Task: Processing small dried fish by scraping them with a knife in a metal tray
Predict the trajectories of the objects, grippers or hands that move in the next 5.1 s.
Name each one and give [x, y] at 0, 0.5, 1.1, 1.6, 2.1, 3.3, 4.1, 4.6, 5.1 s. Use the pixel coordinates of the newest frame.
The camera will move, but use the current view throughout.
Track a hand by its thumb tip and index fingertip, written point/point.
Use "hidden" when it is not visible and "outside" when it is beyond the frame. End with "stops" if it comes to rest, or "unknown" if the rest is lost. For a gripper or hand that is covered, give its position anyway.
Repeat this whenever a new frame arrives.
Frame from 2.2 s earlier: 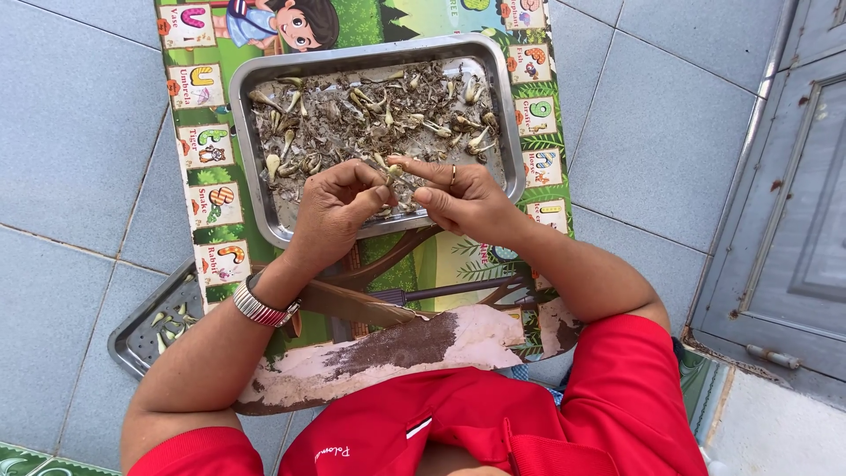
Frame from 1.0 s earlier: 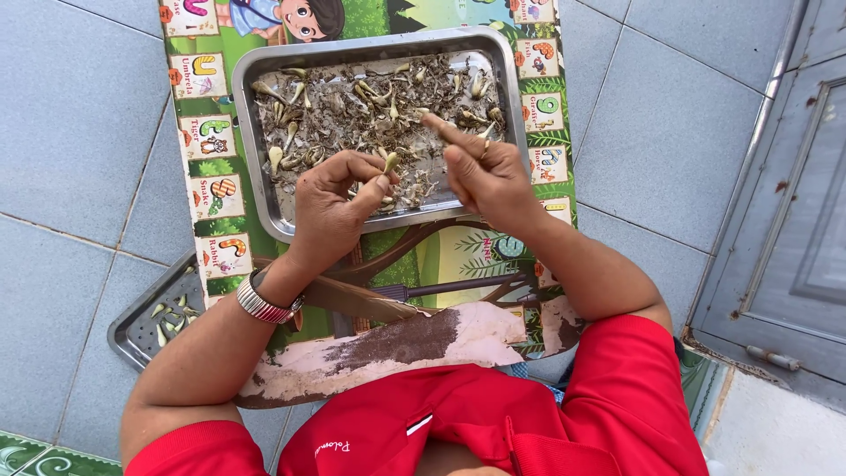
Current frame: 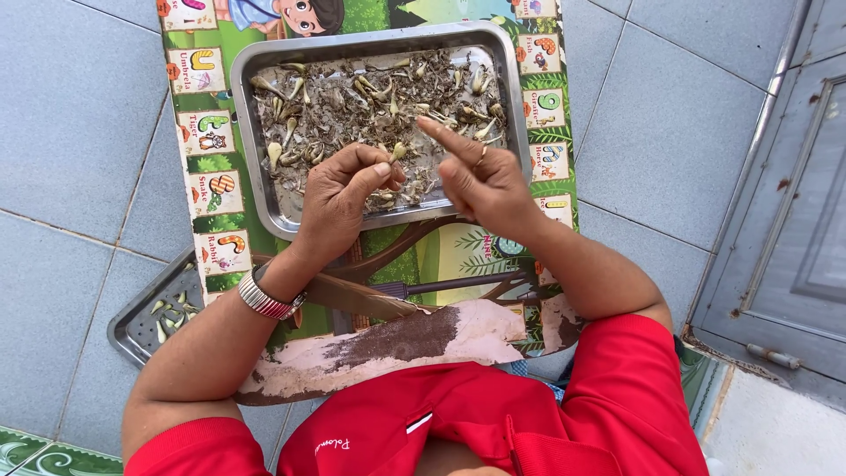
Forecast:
small knife with yellow handle: [439, 149] [413, 163] [397, 162] [394, 162] [404, 161] [409, 153] [431, 148] [435, 145] [419, 163]
right hand: [441, 170]/[424, 122] [425, 183]/[410, 139] [417, 180]/[403, 143] [410, 179]/[395, 147] [418, 181]/[407, 138] [427, 178]/[416, 130] [436, 167]/[419, 132] [441, 163]/[421, 124] [427, 177]/[408, 144]

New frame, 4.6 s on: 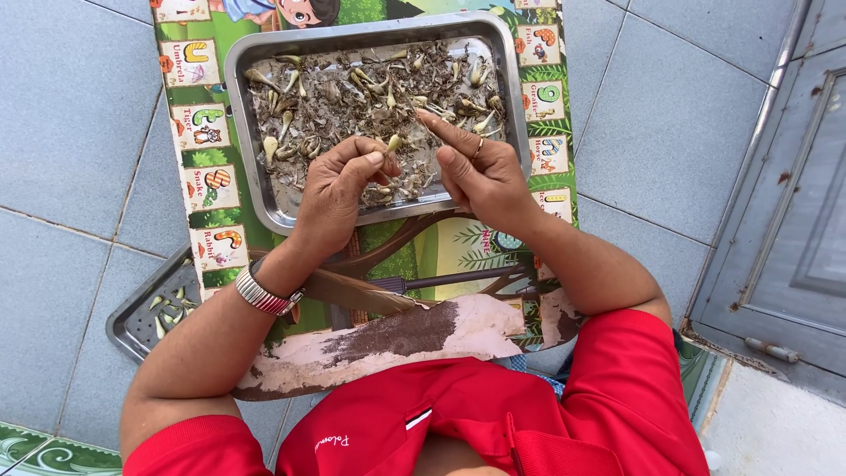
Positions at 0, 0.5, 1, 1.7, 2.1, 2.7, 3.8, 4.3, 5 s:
small knife with yellow handle: [434, 139] [418, 158] [398, 161] [392, 159] [399, 156] [392, 157] [411, 155] [401, 160] [419, 158]
right hand: [439, 158]/[420, 118] [426, 172]/[407, 139] [416, 182]/[407, 131] [409, 177]/[394, 138] [421, 176]/[409, 135] [411, 174]/[395, 139] [426, 174]/[414, 123] [422, 181]/[410, 132] [432, 168]/[410, 138]

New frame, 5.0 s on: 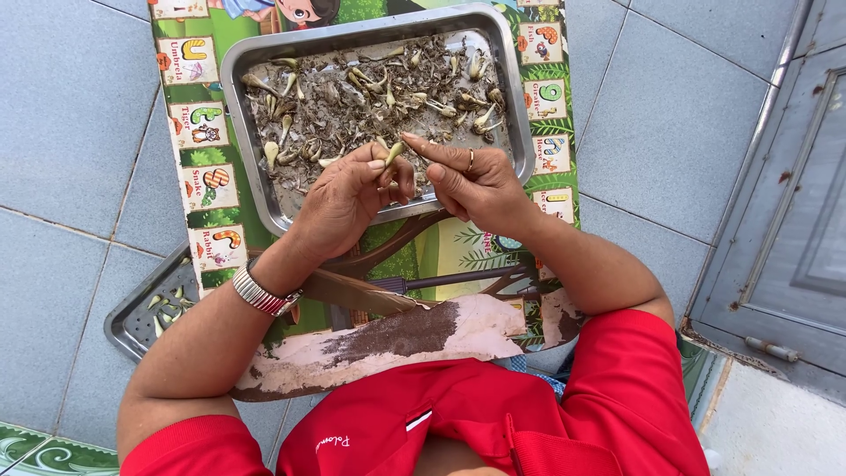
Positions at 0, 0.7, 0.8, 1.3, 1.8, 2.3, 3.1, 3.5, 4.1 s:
small knife with yellow handle: [420, 156] [400, 160] [417, 142] [413, 152] [411, 146] [405, 143] [421, 148] [428, 146] [424, 155]
right hand: [433, 167]/[411, 136] [422, 182]/[407, 135] [432, 168]/[413, 132] [425, 172]/[406, 134] [426, 171]/[413, 124] [420, 162]/[407, 129] [433, 163]/[412, 127] [440, 161]/[430, 109] [435, 167]/[408, 134]

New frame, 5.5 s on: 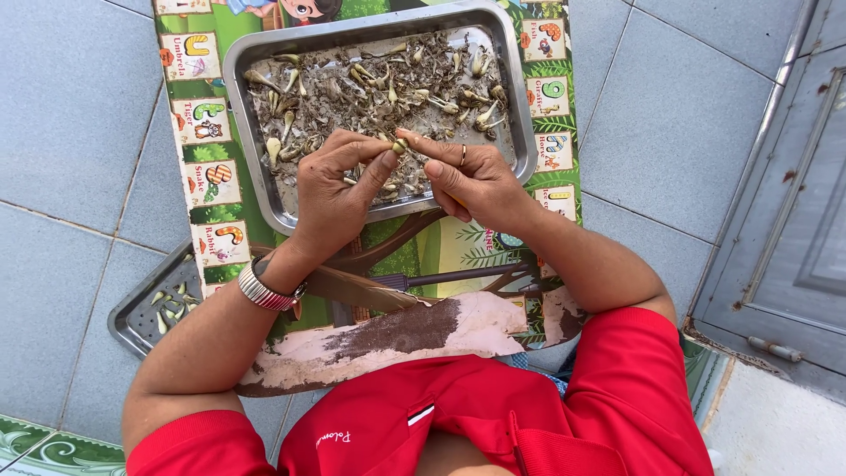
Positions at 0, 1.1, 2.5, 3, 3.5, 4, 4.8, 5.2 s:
small knife with yellow handle: [419, 155] [432, 141] [424, 155] [418, 158] [428, 152] [407, 160] [406, 159] [394, 160]
right hand: [430, 164]/[403, 136] [441, 155]/[420, 121] [433, 165]/[411, 135] [430, 169]/[408, 141] [437, 167]/[418, 126] [421, 179]/[407, 136] [421, 174]/[405, 134] [416, 182]/[403, 141]

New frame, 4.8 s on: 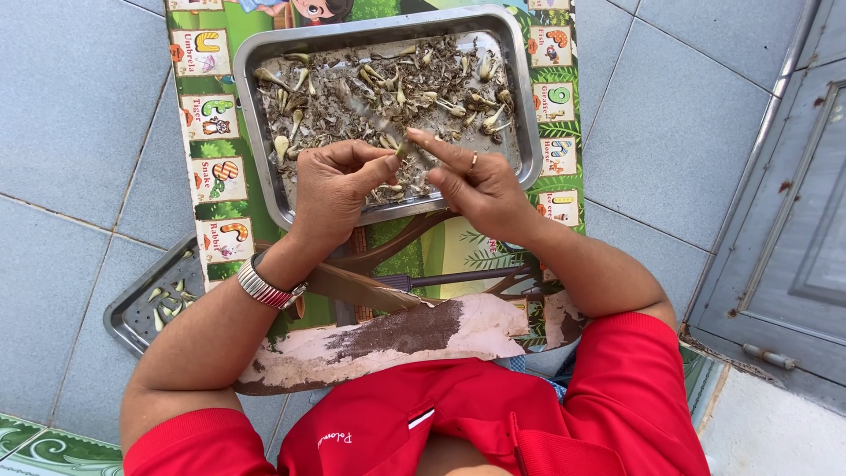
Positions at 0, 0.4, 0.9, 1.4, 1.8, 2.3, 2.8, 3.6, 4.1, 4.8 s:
small knife with yellow handle: [416, 159] [404, 159] [431, 146] [438, 140] [432, 144] [424, 152] [416, 157] [419, 161] [418, 157] [414, 156]
right hand: [431, 173]/[416, 133] [426, 182]/[414, 140] [440, 165]/[423, 129] [445, 160]/[427, 123] [443, 161]/[425, 129] [436, 166]/[421, 135] [432, 175]/[417, 146] [435, 178]/[419, 151] [436, 170]/[422, 142] [431, 176]/[419, 144]

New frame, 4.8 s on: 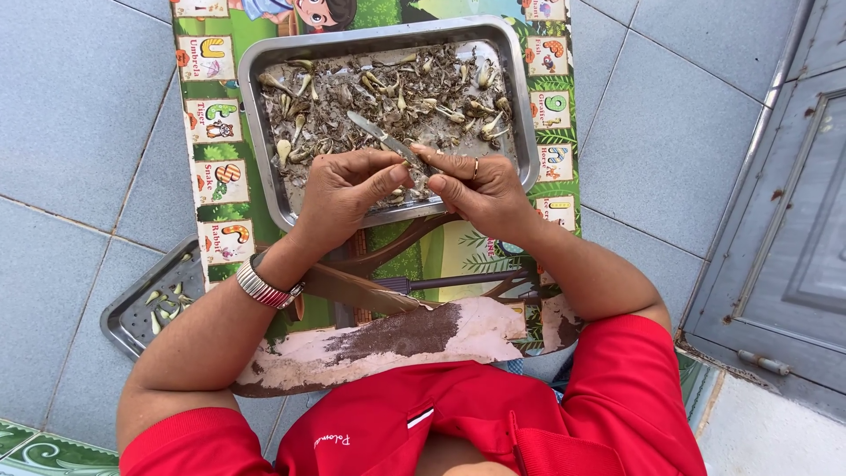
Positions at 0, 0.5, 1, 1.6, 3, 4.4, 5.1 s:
small knife with yellow handle: [415, 160] [412, 162] [412, 162] [421, 165] [432, 143] [428, 166] [444, 136]
left hand: [407, 166]/[410, 166] [406, 167]/[407, 172] [404, 168]/[398, 160] [400, 163]/[396, 160] [411, 176]/[402, 162] [405, 173]/[395, 157] [401, 169]/[391, 155]
right hand: [432, 179]/[420, 149] [433, 176]/[421, 147] [436, 185]/[417, 145] [437, 183]/[418, 136] [453, 164]/[428, 136] [443, 173]/[420, 147] [459, 158]/[434, 126]

